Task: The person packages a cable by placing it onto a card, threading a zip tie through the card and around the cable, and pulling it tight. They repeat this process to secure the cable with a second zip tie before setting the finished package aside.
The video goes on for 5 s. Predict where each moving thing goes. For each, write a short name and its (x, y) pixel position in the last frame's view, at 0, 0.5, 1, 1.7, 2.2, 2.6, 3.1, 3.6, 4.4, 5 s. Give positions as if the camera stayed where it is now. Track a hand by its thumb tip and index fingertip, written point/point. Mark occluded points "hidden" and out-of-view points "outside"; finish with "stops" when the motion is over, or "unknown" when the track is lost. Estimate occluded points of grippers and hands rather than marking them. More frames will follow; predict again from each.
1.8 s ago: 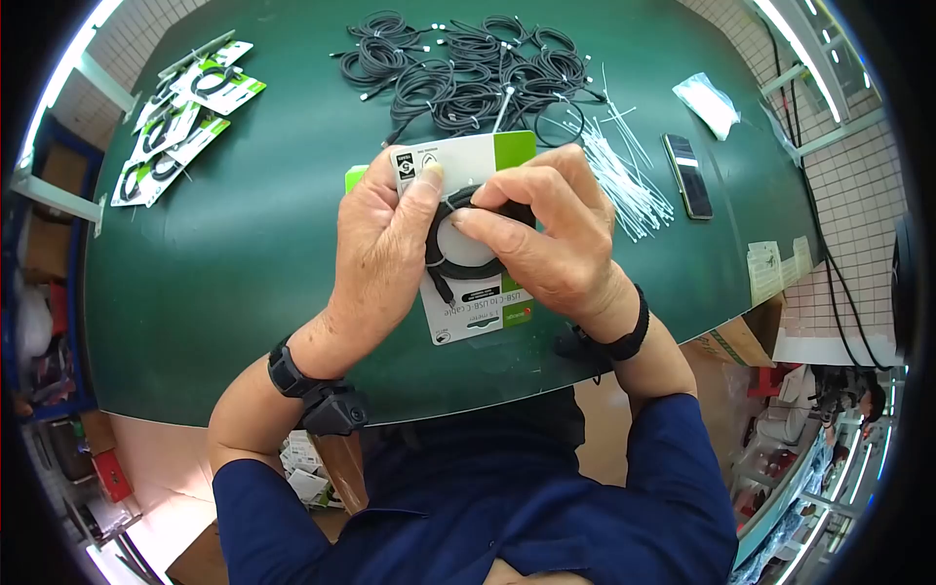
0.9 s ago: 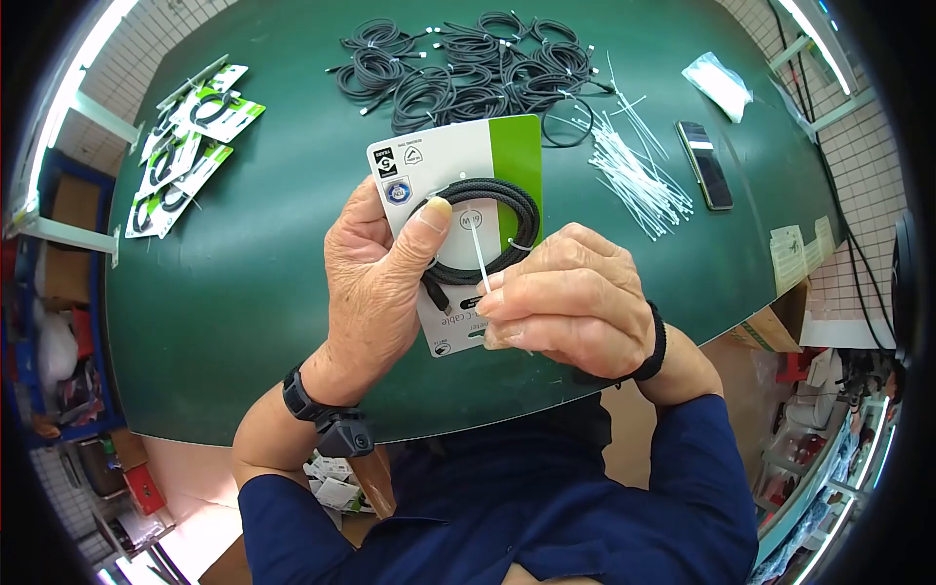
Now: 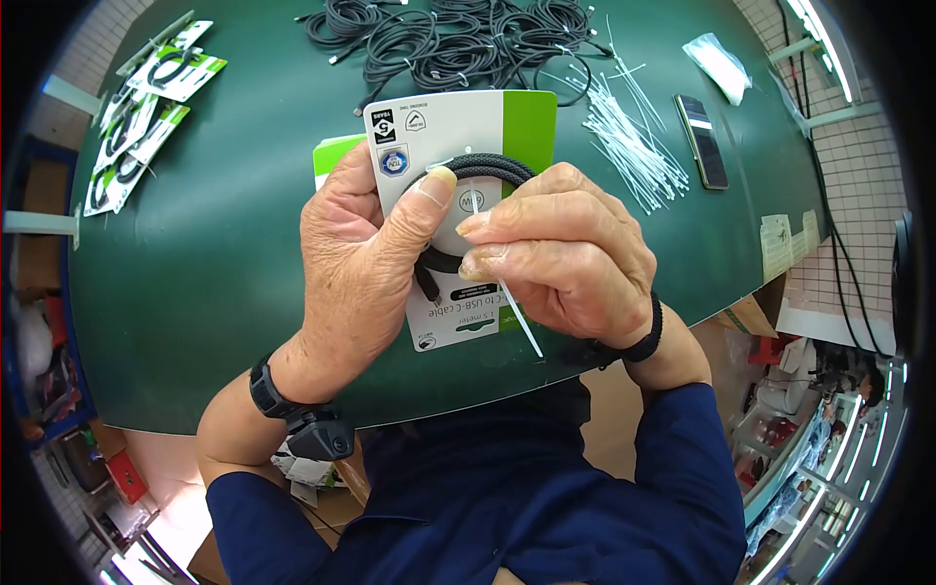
green and white packaging card: (465, 216) (486, 235) (476, 230) (475, 231) (475, 232) (470, 233) (475, 232) (539, 265) (542, 287) (454, 225)
coiled black cable: (471, 214) (486, 232) (479, 227) (476, 230) (475, 231) (467, 236) (470, 239) (542, 269) (548, 292) (461, 215)
white zip tie: (505, 288) (545, 194) (522, 158) (500, 225) (500, 227) (503, 224) (506, 227) (514, 246) (504, 243) (436, 156)
left hand: (440, 174)/(446, 142) (464, 190)/(464, 149) (461, 192)/(461, 150) (462, 198)/(459, 154) (469, 203)/(462, 152) (470, 213)/(465, 163) (473, 217)/(468, 172) (498, 251)/(491, 173) (509, 255)/(494, 181) (433, 148)/(405, 125)
right hand: (461, 261)/(484, 255) (494, 210)/(524, 193) (516, 188)/(512, 170) (509, 226)/(512, 220) (505, 218)/(508, 208) (499, 193)/(506, 187) (515, 206)/(502, 188) (529, 165)/(516, 165) (495, 181)/(519, 170) (519, 157)/(497, 129)

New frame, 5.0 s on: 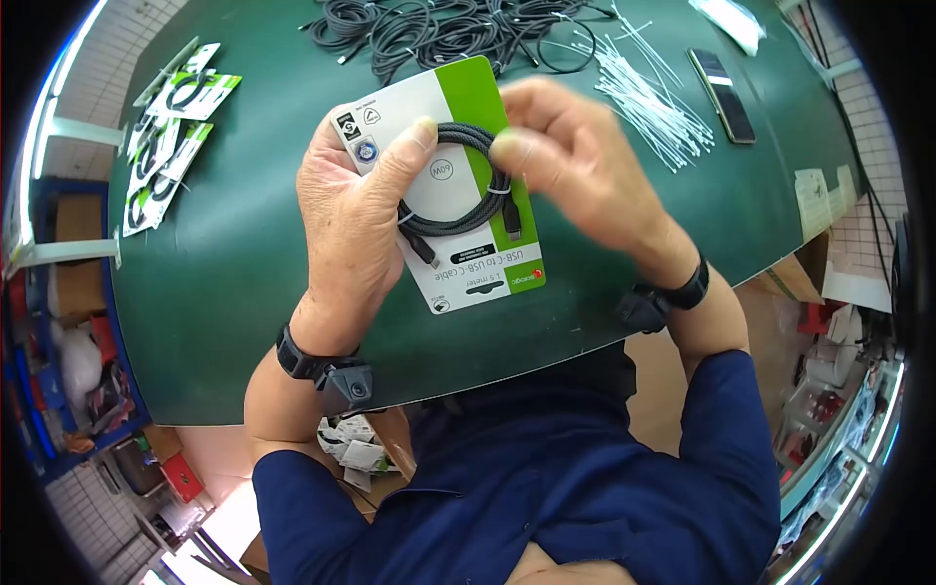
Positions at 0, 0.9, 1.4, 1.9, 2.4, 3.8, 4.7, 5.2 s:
green and white packaging card: (446, 190) (497, 144) (505, 155) (438, 117) (211, 30) stops
coiled black cable: (450, 180) (499, 127) (506, 138) (432, 97) (207, 34) stops
white zip tie: (433, 132) (481, 84) (482, 96) (419, 47) hidden hidden hidden hidden
coiled black cable: (399, 35) (399, 35) (399, 35) (399, 35) (399, 35) (432, 123) (404, 85) (411, 149)
left hand: (427, 125)/(402, 108) (497, 208)/(483, 135) (527, 205)/(525, 168) (440, 213)/(447, 203) (273, 77)/(285, 71) (469, 159)/(481, 101) (406, 108)/(381, 55) (341, 102)/(418, 106)
right hand: (510, 120)/(490, 99) (527, 92)/(520, 98) (533, 106)/(517, 109) (573, 84)/(525, 80) (646, 183)/(631, 182) (499, 93)/(453, 124) (439, 217)/(436, 246) (492, 114)/(426, 161)

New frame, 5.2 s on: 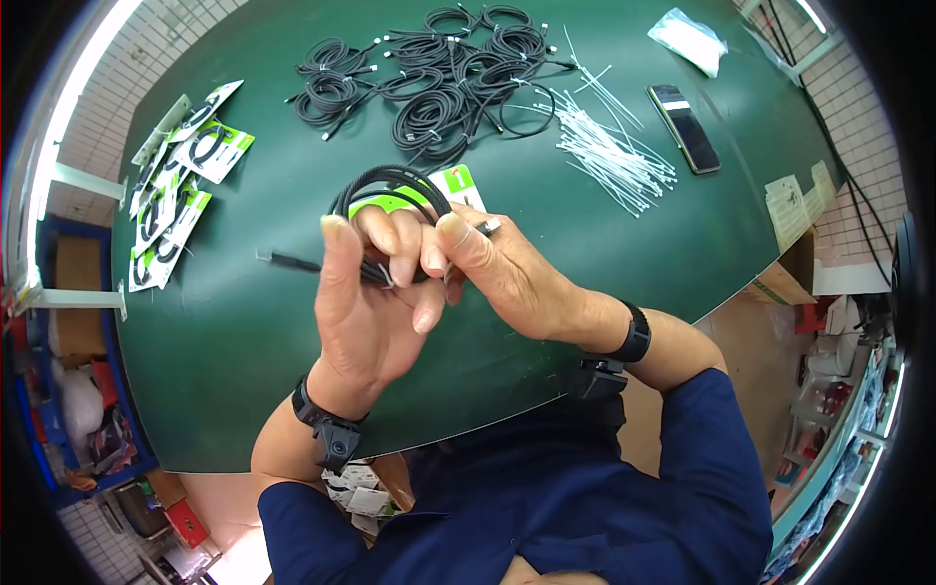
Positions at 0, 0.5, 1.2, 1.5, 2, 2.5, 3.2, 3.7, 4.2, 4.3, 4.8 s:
coiled black cable: (392, 222) (427, 195) (413, 221) (429, 256) (423, 254) (433, 176) (415, 192) (429, 213) (444, 226) (444, 231) (469, 262)
left hand: (325, 211)/(386, 213) (337, 176)/(397, 166) (394, 193)/(390, 165) (438, 247)/(439, 214) (433, 255)/(429, 209) (506, 243)/(471, 132) (460, 246)/(453, 227) (461, 254)/(443, 227) (483, 267)/(467, 250) (473, 262)/(459, 251) (487, 321)/(497, 302)
right hand: (445, 215)/(400, 248) (502, 127)/(422, 162) (451, 185)/(424, 215) (437, 258)/(456, 289) (437, 254)/(452, 278) (465, 164)/(444, 201) (469, 189)/(466, 165) (484, 232)/(456, 210) (491, 265)/(467, 222) (491, 286)/(471, 236) (515, 327)/(502, 286)

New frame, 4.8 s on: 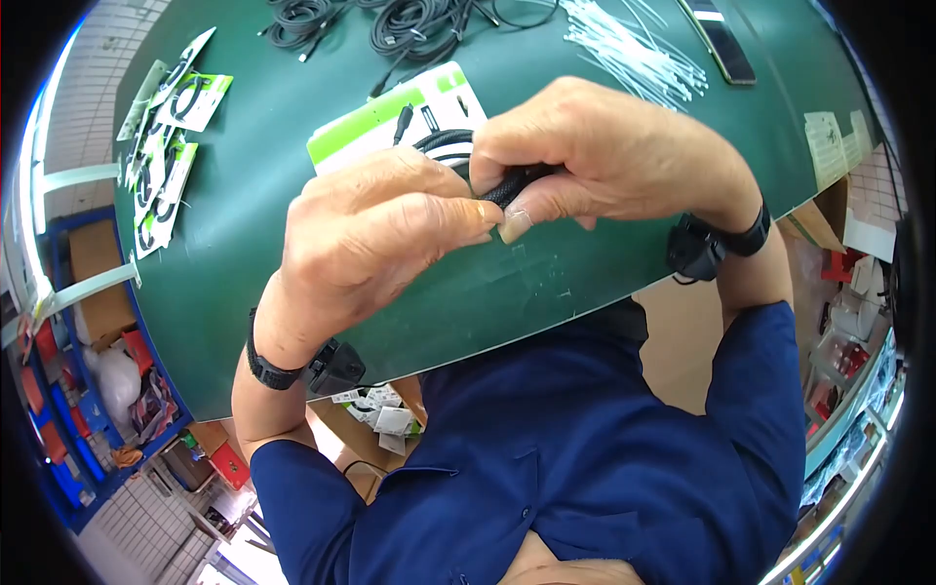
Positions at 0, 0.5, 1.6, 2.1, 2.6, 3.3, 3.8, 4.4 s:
coiled black cable: (468, 168) (436, 140) (450, 55) (419, 112) (423, 140) (416, 241) (395, 207) (375, 167)
green and white packaging card: (398, 132) (398, 132) (414, 137) (438, 222) (406, 254) (421, 274) (410, 232) (400, 198)
left hand: (474, 239)/(481, 216) (443, 218)/(464, 202) (389, 187)/(372, 107) (404, 255)/(413, 230) (443, 309)/(428, 293) (413, 295)/(435, 273) (424, 272)/(427, 228) (366, 163)/(383, 153)
right hand: (506, 247)/(491, 195) (492, 198)/(480, 176) (479, 114)/(474, 92) (455, 180)/(445, 155) (435, 205)/(428, 190) (467, 293)/(450, 291) (441, 237)/(429, 226) (384, 206)/(361, 191)

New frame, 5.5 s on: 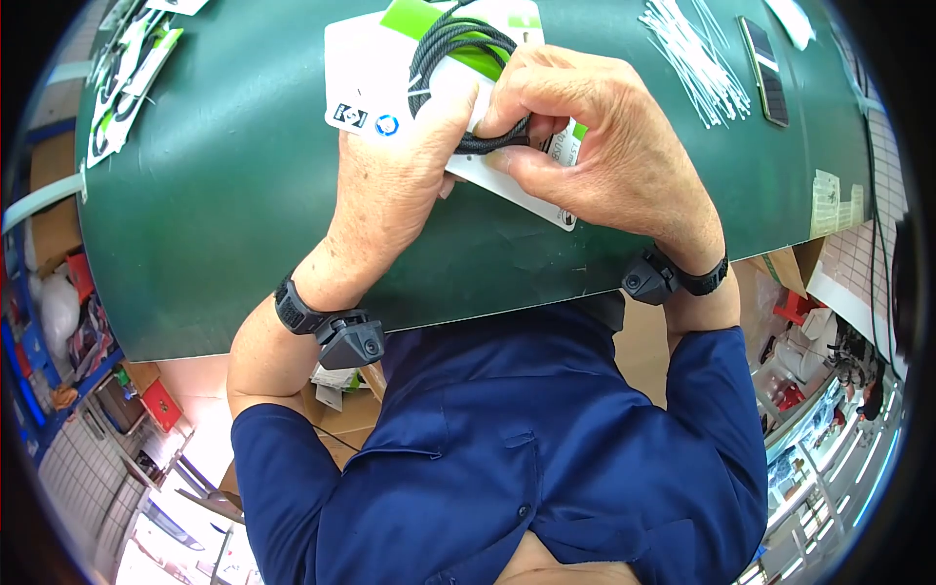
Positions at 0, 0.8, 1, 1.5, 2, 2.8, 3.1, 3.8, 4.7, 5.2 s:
coiled black cable: (472, 85) (385, 36) (386, 35) (395, 38) (398, 41) (396, 52) (472, 173) (661, 365) (669, 356) (685, 338)
green and white packaging card: (461, 114) (425, 63) (425, 62) (431, 61) (435, 66) (427, 63) (496, 146) (573, 271) (553, 301) (564, 275)
white zip tie: hidden hidden hidden hidden hidden (708, 60) (666, 3) (699, 67) (599, 219) (573, 158)
left hand: (461, 89)/(460, 85) (379, 46)/(373, 29) (379, 46)/(371, 28) (389, 46)/(376, 21) (393, 51)/(380, 26) (392, 67)/(356, 39) (445, 164)/(444, 120) (514, 261)/(574, 243) (520, 263)/(568, 245) (525, 251)/(562, 221)
right hand: (519, 150)/(498, 131) (675, 68)/(688, 66) (684, 81)/(696, 83) (701, 86)/(708, 88) (710, 86)/(715, 80) (703, 56)/(697, 42) outside (629, 55)/(641, 36) (558, 200)/(568, 191) (560, 181)/(557, 149)

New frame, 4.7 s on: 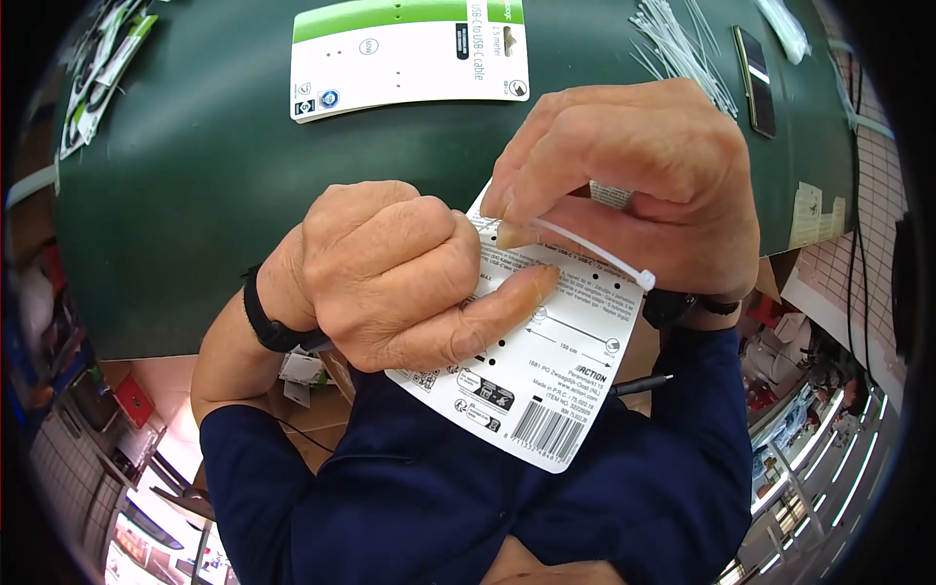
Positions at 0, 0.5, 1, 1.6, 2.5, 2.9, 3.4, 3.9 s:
coiled black cable: (641, 385) (658, 365) outside outside outside outside outside outside
green and white packaging card: (519, 322) (532, 296) outside outside outside outside outside outside
white zip tie: (573, 240) (548, 171) (431, 18) (461, 22) (494, 29) (497, 52) (521, 49) (515, 70)
left hand: (485, 278)/(537, 266) (491, 267)/(532, 241) outside outside outside outside outside outside
right hand: (528, 215)/(540, 208) (532, 196)/(531, 162) (538, 73)/(567, 55) (530, 92)/(511, 66) (525, 44)/(521, 23) (497, 95)/(502, 86) (525, 38)/(530, 18) (529, 46)/(535, 24)

